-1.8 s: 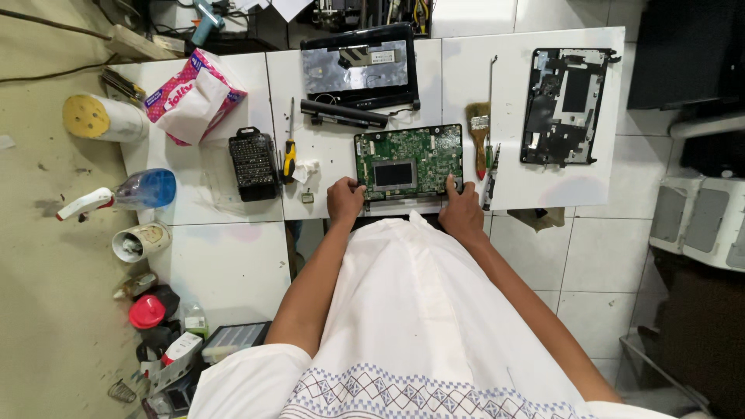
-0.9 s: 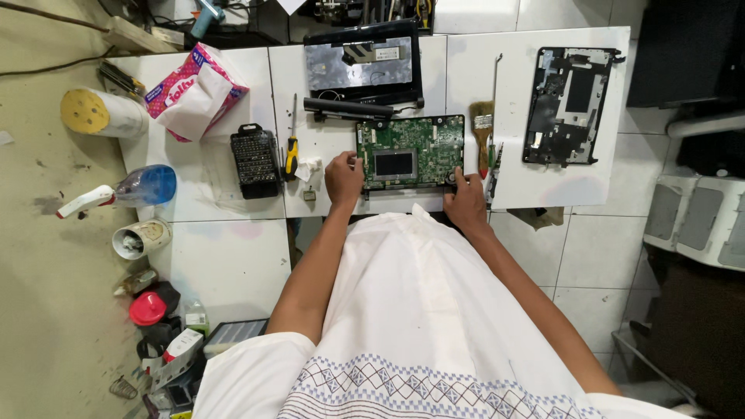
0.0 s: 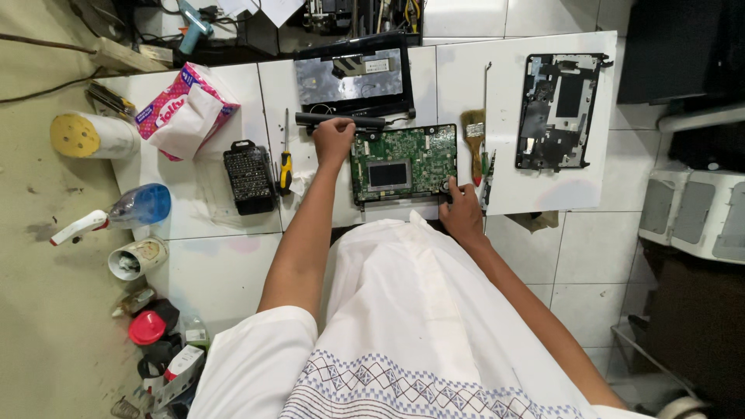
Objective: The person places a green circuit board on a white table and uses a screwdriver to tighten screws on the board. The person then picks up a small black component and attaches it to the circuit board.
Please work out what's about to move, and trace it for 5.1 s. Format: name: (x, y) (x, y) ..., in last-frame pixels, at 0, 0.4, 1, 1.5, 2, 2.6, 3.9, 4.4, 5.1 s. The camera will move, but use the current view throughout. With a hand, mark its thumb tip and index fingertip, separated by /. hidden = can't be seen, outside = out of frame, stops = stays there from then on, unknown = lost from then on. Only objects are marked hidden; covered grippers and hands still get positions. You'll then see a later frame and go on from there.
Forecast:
left hand: (350, 125)/(350, 120) (350, 132)/(353, 129) (354, 140)/(355, 135) (353, 141)/(356, 145) (360, 145)/(363, 146) (360, 147)/(361, 145) (353, 149)/(351, 149) stops
right hand: (448, 203)/(452, 176) (448, 204)/(452, 176) (448, 202)/(451, 175) (446, 202)/(451, 176) (375, 141)/(363, 128) (367, 142)/(358, 138) (367, 139)/(363, 137) (364, 140)/(368, 143) (363, 139)/(369, 141)

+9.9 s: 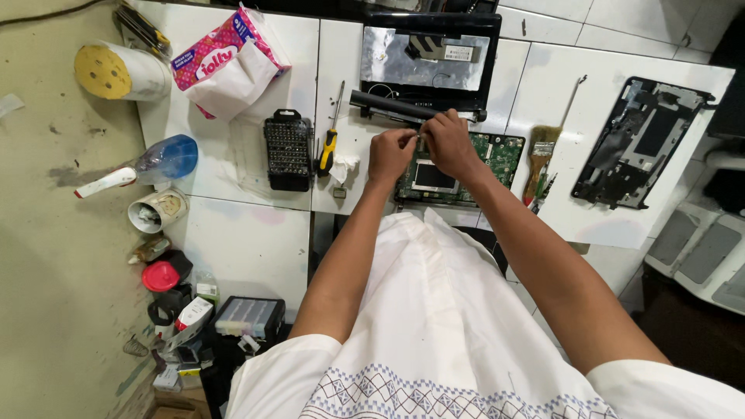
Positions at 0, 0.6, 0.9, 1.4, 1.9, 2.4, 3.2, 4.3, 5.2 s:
left hand: (415, 138)/(416, 131) (419, 135)/(415, 135) (419, 135)/(416, 135) (409, 136)/(408, 133) (405, 136)/(400, 132) stops

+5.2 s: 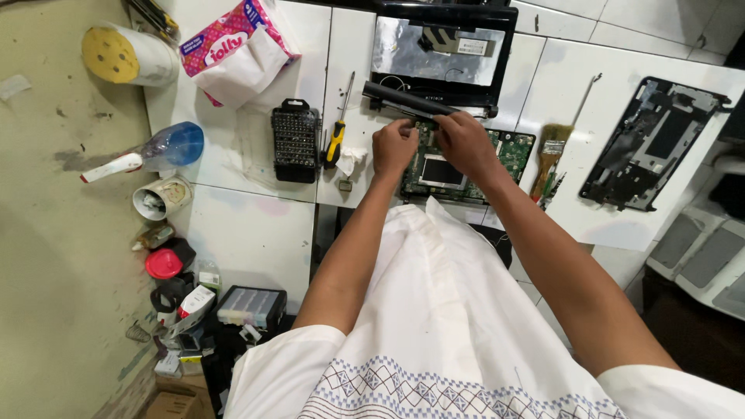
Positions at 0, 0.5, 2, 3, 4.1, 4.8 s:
left hand: (414, 129)/(410, 123) (423, 130)/(412, 120) (423, 132)/(412, 119) (490, 143)/(495, 135) (516, 141)/(518, 139) (516, 135)/(514, 134)
right hand: (437, 127)/(435, 121) (503, 178)/(503, 170) (532, 170)/(536, 163) (524, 142)/(525, 138) (535, 153)/(536, 144) (526, 142)/(526, 134)

